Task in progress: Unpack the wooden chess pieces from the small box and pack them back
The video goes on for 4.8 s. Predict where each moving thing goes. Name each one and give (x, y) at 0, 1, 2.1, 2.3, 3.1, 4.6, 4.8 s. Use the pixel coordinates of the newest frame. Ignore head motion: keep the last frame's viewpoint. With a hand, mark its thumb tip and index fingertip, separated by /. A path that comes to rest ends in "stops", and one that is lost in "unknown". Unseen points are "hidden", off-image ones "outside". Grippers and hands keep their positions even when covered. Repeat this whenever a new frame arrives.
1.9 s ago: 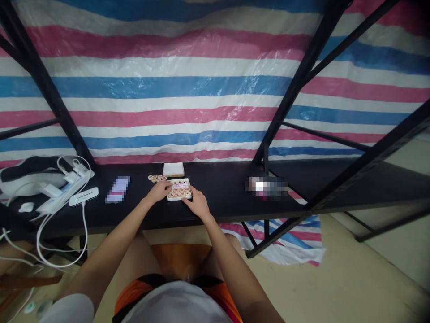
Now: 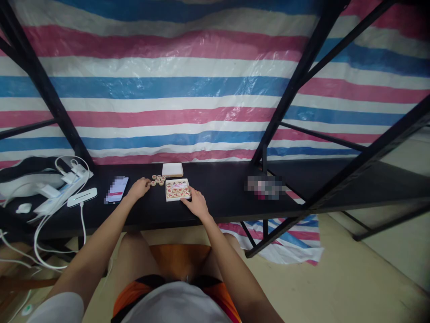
round wooden chess piece: (152, 183) (175, 183) hidden hidden hidden hidden hidden
left hand: (149, 186)/(151, 184) (174, 185)/(177, 186) (175, 187)/(178, 187) (175, 186)/(177, 184) (176, 183)/(178, 182) (176, 186)/(176, 188) (177, 185)/(176, 188)

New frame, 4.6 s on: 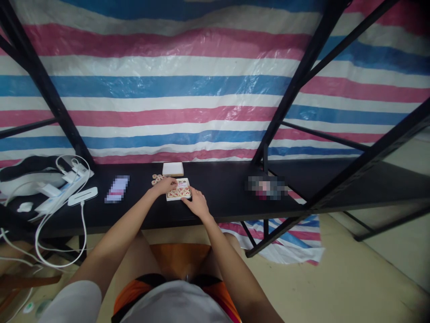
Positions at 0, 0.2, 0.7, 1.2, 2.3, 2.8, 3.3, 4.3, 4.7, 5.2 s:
round wooden chess piece: (153, 182) (153, 182) (153, 182) (153, 182) hidden (154, 183) (152, 187) (183, 185) hidden hidden
left hand: (176, 185)/(177, 187) (177, 184)/(176, 188) (177, 185)/(176, 188) (177, 185)/(176, 187) (164, 178)/(166, 176) (156, 182)/(156, 181) (155, 187)/(155, 187) (185, 185)/(185, 186) (185, 186)/(185, 187) (160, 180)/(160, 177)

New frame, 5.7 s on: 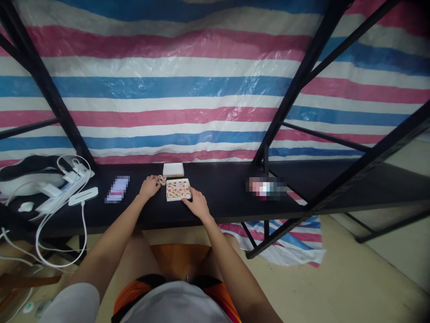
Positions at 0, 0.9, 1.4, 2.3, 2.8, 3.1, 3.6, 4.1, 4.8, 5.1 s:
round wooden chess piece: (159, 181) (170, 179) (186, 184) hidden hidden hidden hidden hidden hidden hidden
left hand: (160, 183)/(160, 181) (170, 182)/(173, 179) (184, 184)/(188, 184) (184, 185)/(186, 185) (182, 185)/(185, 185) (184, 185)/(187, 185) (187, 185)/(184, 189) (184, 182)/(181, 187) (186, 183)/(184, 186) (188, 185)/(185, 188)

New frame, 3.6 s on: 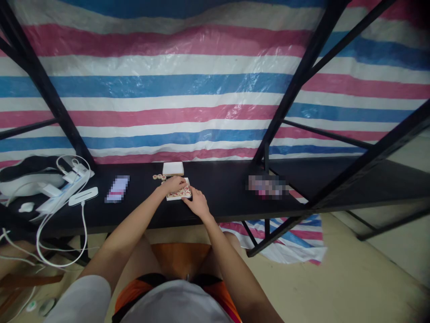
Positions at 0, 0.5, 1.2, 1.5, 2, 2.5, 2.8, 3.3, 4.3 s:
left hand: (187, 184)/(184, 188) (184, 181)/(181, 187) (185, 182)/(184, 185) (187, 184)/(185, 188) (164, 177)/(167, 177) (171, 187)/(172, 183) (166, 185)/(169, 181) (163, 189)/(164, 187) (165, 182)/(166, 181)

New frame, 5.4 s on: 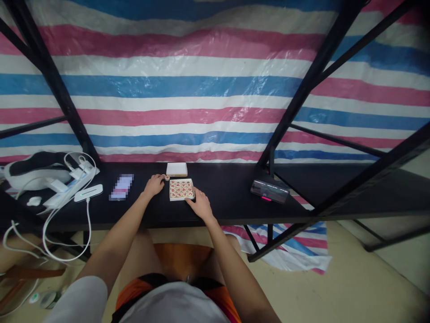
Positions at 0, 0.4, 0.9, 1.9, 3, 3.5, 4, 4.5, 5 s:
round wooden chess piece: (163, 179) (158, 189) (157, 191) (175, 179) hidden hidden hidden hidden hidden
left hand: (163, 182)/(165, 177) (158, 187)/(161, 186) (157, 192)/(161, 189) (177, 180)/(180, 180) (163, 181)/(162, 181) (171, 179)/(171, 179) unknown

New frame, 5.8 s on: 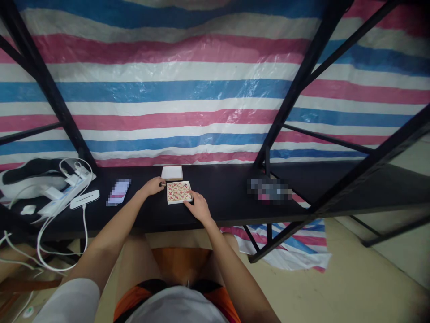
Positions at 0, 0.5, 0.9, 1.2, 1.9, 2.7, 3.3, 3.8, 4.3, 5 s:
box lid, white inside with printed top: (172, 173) (172, 173) (172, 173) (172, 173) (172, 173) (167, 176) (172, 169) (169, 181) (173, 185) (178, 190)
round wooden chess piece: (163, 184) (165, 180) (185, 180) (186, 183) hidden hidden hidden hidden hidden hidden
left hand: (163, 187)/(166, 186) (165, 184)/(166, 184) (183, 182)/(186, 182) (184, 184)/(186, 185) (162, 180)/(163, 181) (161, 183)/(160, 179) (164, 176)/(163, 172) (164, 177)/(164, 174) unknown

